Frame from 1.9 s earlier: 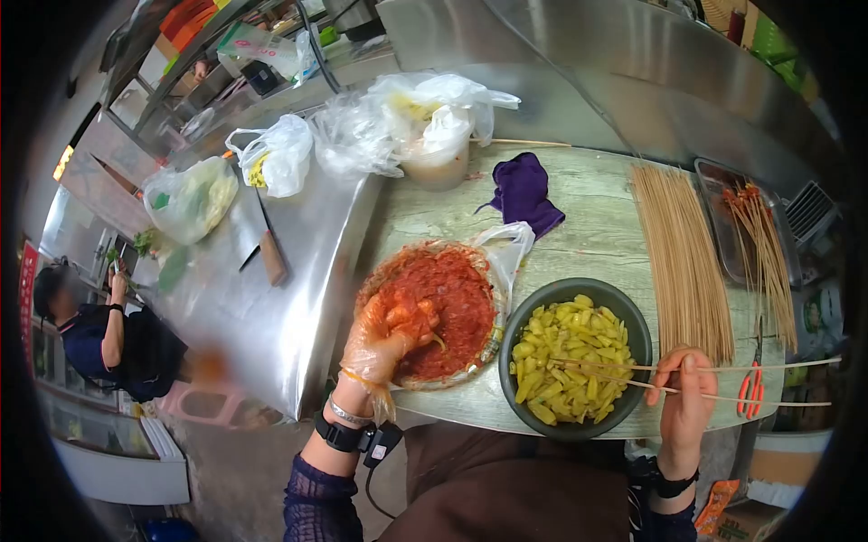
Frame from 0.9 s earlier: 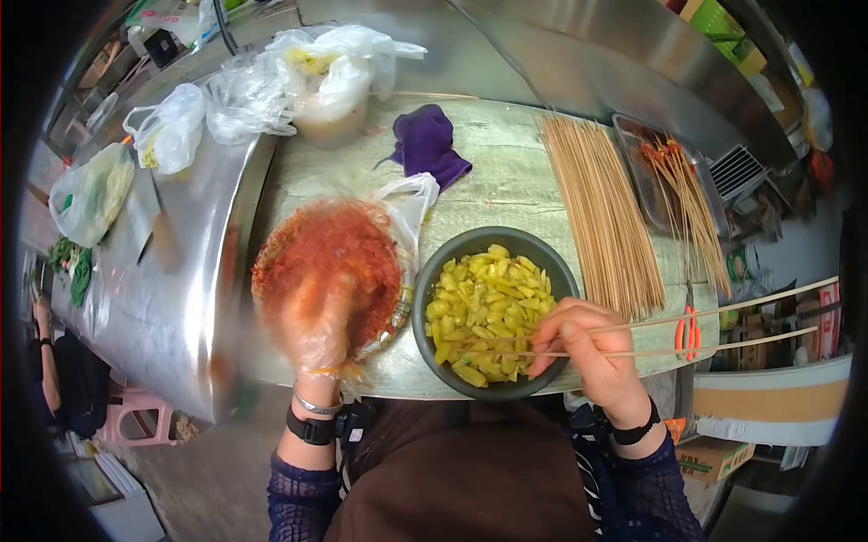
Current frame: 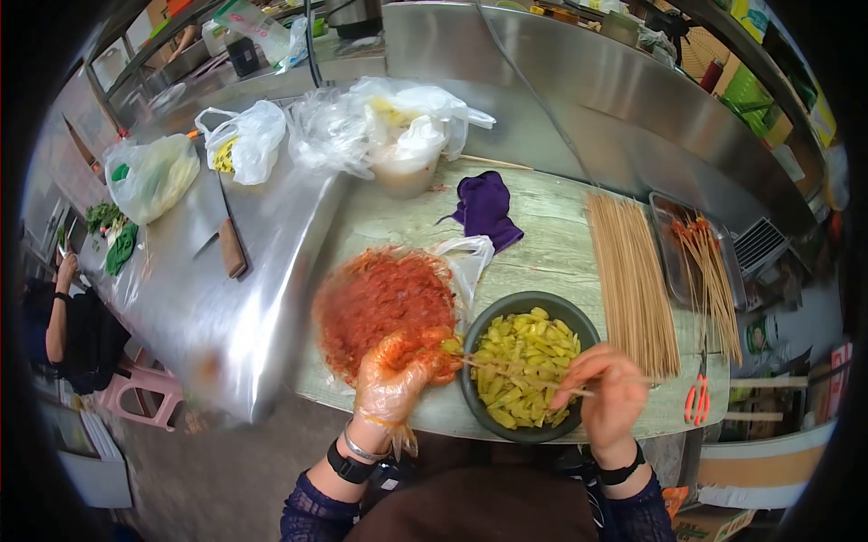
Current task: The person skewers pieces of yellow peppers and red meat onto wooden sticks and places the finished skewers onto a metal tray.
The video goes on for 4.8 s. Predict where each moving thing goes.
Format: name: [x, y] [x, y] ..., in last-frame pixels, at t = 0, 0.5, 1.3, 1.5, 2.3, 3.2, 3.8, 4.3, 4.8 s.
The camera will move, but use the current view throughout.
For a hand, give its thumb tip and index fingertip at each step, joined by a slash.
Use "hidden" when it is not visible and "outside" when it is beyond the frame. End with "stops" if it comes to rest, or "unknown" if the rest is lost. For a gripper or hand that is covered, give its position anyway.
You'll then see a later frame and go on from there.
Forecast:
pair of wooden skewers: [635, 398] [621, 326] [635, 334] [620, 393] [530, 448] [470, 432] [550, 381] [695, 286] hidden
yellow pepper piece: [452, 347] [451, 349] [438, 346] [424, 327] [411, 318] [392, 302] hidden hidden hidden
red meat piece: [431, 356] [429, 356] [425, 359] [416, 349] [406, 340] [387, 323] [446, 331] [691, 231] hidden
left hand: [436, 355]/[438, 333] [433, 359]/[436, 331] [408, 346]/[434, 337] [388, 330]/[412, 320] [387, 330]/[404, 316] [379, 314]/[386, 296] [363, 305]/[371, 283] [373, 308]/[364, 280] [372, 308]/[366, 287]
right hand: [616, 367]/[575, 377] [598, 303]/[567, 327] [589, 312]/[560, 338] [602, 366]/[562, 379] [496, 432]/[485, 418] [436, 403]/[427, 388] [529, 379]/[515, 373] [722, 280]/[714, 275] [642, 289]/[646, 292]

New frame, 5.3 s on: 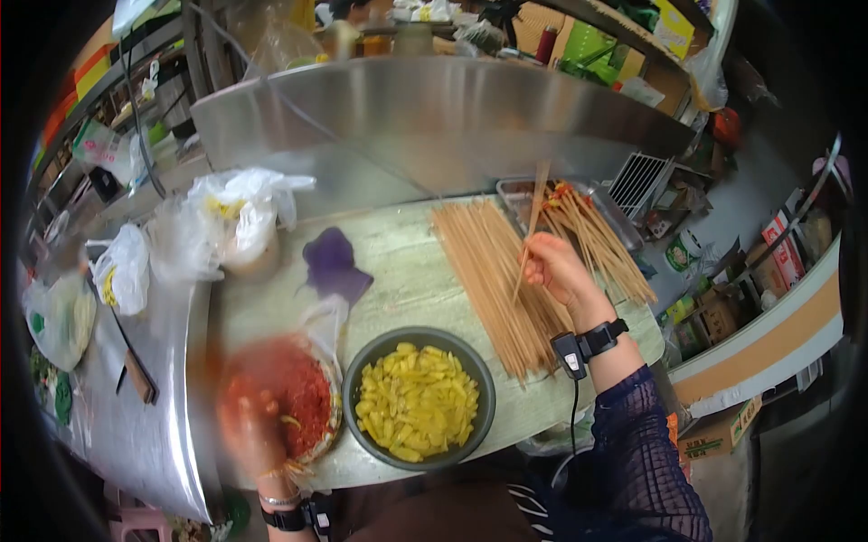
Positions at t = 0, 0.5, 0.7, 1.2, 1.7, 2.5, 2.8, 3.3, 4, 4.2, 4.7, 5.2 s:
pair of wooden skewers: [532, 230] [476, 331] [479, 368] [524, 380] [530, 376] [548, 360] [526, 360] [500, 346] [510, 357] [468, 393] [428, 441] [397, 330]
yellow pepper piece: hidden hidden hidden hidden hidden hidden hidden [345, 403] [342, 400] [295, 410] [290, 404] [289, 402]
red meat piece: hidden hidden hidden hidden [229, 388] [283, 408] hidden hidden hidden [289, 418] [291, 413] [288, 411]
left hand: [245, 398]/[239, 383] [190, 411]/[190, 389] [198, 418]/[193, 400] [283, 394]/[271, 393] [233, 383]/[240, 387] [283, 400]/[259, 383] [280, 399]/[276, 391] [276, 401]/[277, 400] [272, 403]/[277, 400] [285, 413]/[293, 406] [298, 412]/[292, 394] [295, 416]/[296, 398]
right hand: [529, 241]/[529, 249] [442, 362]/[442, 361] [435, 395]/[434, 396] [486, 374]/[475, 395] [493, 370]/[480, 391] [498, 353]/[476, 366] [461, 358]/[442, 375] [428, 355]/[417, 379] [433, 357]/[419, 381] [403, 381]/[388, 398] [362, 420]/[355, 421] [373, 318]/[355, 345]

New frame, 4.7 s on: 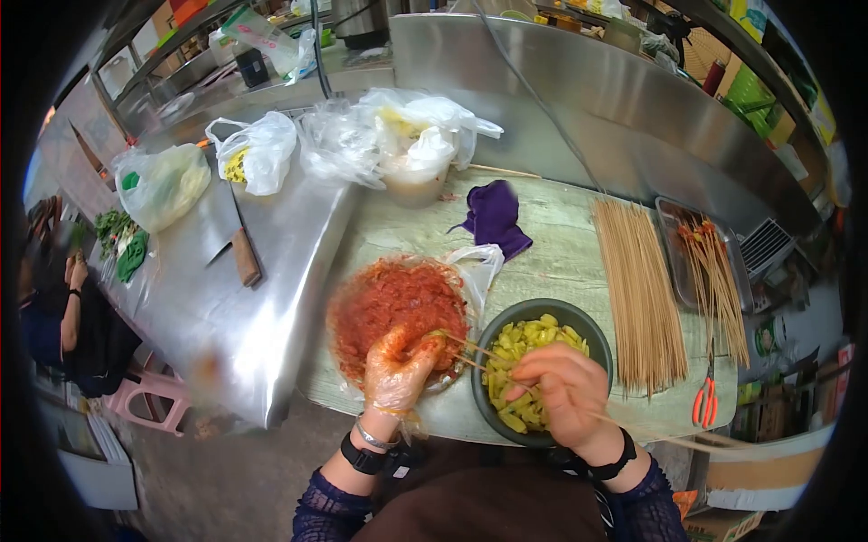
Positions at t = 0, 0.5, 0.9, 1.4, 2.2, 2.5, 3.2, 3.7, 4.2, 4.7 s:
pair of wooden skewers: [597, 412] [581, 299] [585, 287] [591, 274] [553, 437] [523, 449] [467, 439] [689, 352] [706, 289] hidden
red meat piece: [425, 346] [423, 342] [425, 340] [426, 342] [409, 328] [406, 321] [394, 316] [618, 259] [699, 233] hidden
left hand: [434, 347]/[433, 326] [430, 350]/[437, 333] [427, 348]/[433, 325] [413, 338]/[429, 328] [386, 323]/[400, 309] [386, 321]/[397, 309] [384, 320]/[394, 305] [360, 307]/[358, 279] [350, 315]/[348, 290] [369, 315]/[368, 292]
right hand: [545, 375]/[525, 374] [562, 280]/[535, 300] [549, 276]/[527, 300] [538, 269]/[518, 295] [492, 399]/[481, 392] [467, 405]/[458, 394] [421, 389]/[411, 369] [676, 328]/[664, 316] [725, 281]/[716, 275] [650, 298]/[656, 304]

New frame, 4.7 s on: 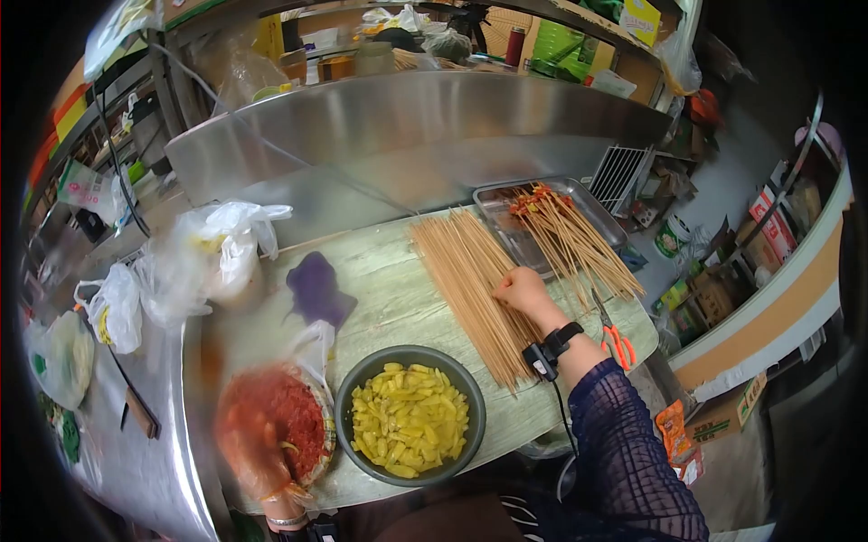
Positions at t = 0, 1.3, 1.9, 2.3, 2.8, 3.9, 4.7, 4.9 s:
pair of wooden skewers: hidden [510, 339] [505, 356] [508, 357] [519, 354] [477, 383] [434, 442] [430, 445]
red meat piece: hidden hidden hidden hidden [251, 425] [268, 434] [288, 437] [288, 436]
left hand: [235, 430]/[230, 410] [257, 441]/[252, 434] [290, 432]/[285, 429] [262, 432]/[253, 432] [254, 428]/[252, 415] [278, 430]/[267, 420] [290, 434]/[285, 413] [295, 435]/[288, 418]
right hand: [495, 293]/[505, 295] [496, 343]/[491, 342] [492, 363]/[485, 362] [493, 364]/[487, 362] [480, 384]/[477, 377] [420, 389]/[408, 413] [398, 423]/[382, 430] [395, 426]/[384, 431]

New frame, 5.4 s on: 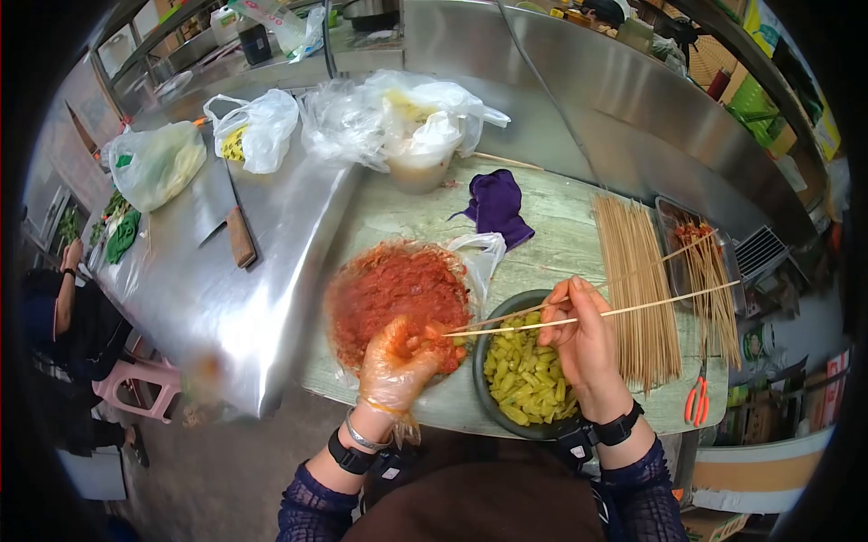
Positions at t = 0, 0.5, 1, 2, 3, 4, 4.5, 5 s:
pair of wooden skewers: [591, 302] [610, 294] [619, 283] [534, 433] [600, 338] hidden hidden hidden
pair of wooden skewers: hidden hidden hidden hidden hidden hidden [677, 286] [674, 338]
yellow pepper piece: [460, 337] [457, 334] [449, 337] [419, 302] hidden hidden hidden hidden
red meat piece: [434, 337] [437, 339] [434, 345] [418, 319] [474, 280] hidden hidden hidden
left hand: [442, 350]/[439, 325] [435, 342]/[441, 322] [423, 342]/[438, 330] [400, 318]/[407, 301] [373, 295]/[367, 272] [390, 307]/[385, 283] [386, 310]/[375, 285] [360, 314]/[353, 292]
right hand: [581, 279]/[558, 298] [567, 280]/[546, 299] [550, 283]/[532, 305] [487, 392]/[481, 386] [616, 339]/[597, 332] [646, 300]/[652, 300] [674, 283]/[669, 290] [681, 317]/[667, 326]

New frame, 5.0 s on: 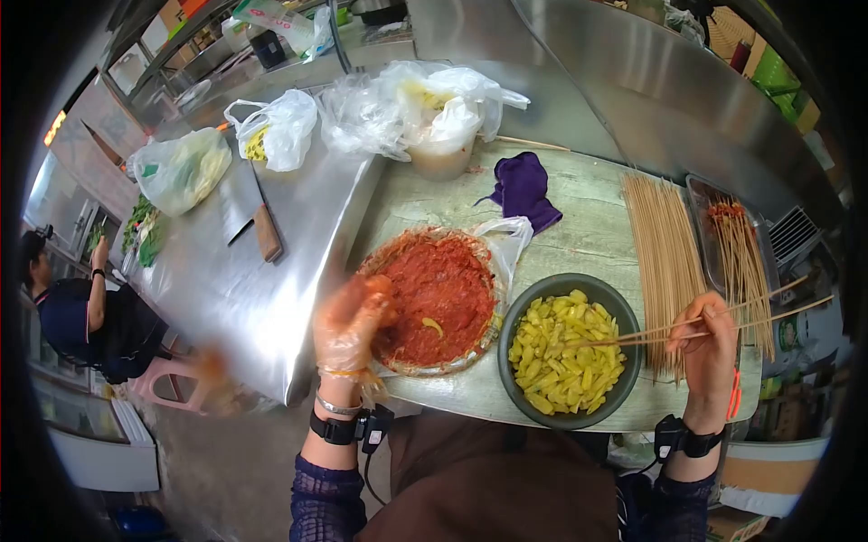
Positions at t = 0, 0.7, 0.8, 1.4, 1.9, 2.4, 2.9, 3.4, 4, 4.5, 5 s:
pair of wooden skewers: [703, 325] [694, 365] [695, 366] [695, 368] [694, 363] [707, 373] [691, 390] [707, 358] [669, 382] [640, 319] [661, 310]
yellow pepper piece: hidden hidden hidden hidden hidden hidden hidden [555, 347] [509, 328] stops
red meat piece: hidden hidden hidden hidden [405, 294] [429, 301] [436, 300] [446, 310] [486, 330] [483, 341] [490, 339]
left hand: [381, 301]/[374, 280] [460, 319]/[463, 306] [453, 307]/[449, 296] [448, 313]/[450, 306] [419, 289]/[418, 303] [428, 299]/[429, 286] [431, 296]/[429, 277] [443, 305]/[446, 297] [493, 334]/[501, 315] [488, 352]/[501, 327] [491, 346]/[499, 317]
right hand: [710, 302]/[695, 312] [693, 347]/[671, 360] [693, 349]/[673, 360] [695, 349]/[673, 359] [706, 345]/[682, 351] [699, 354]/[672, 361] [615, 361]/[602, 360] [683, 335]/[650, 353] [678, 363]/[636, 365] [651, 291]/[629, 309] [653, 284]/[628, 308]

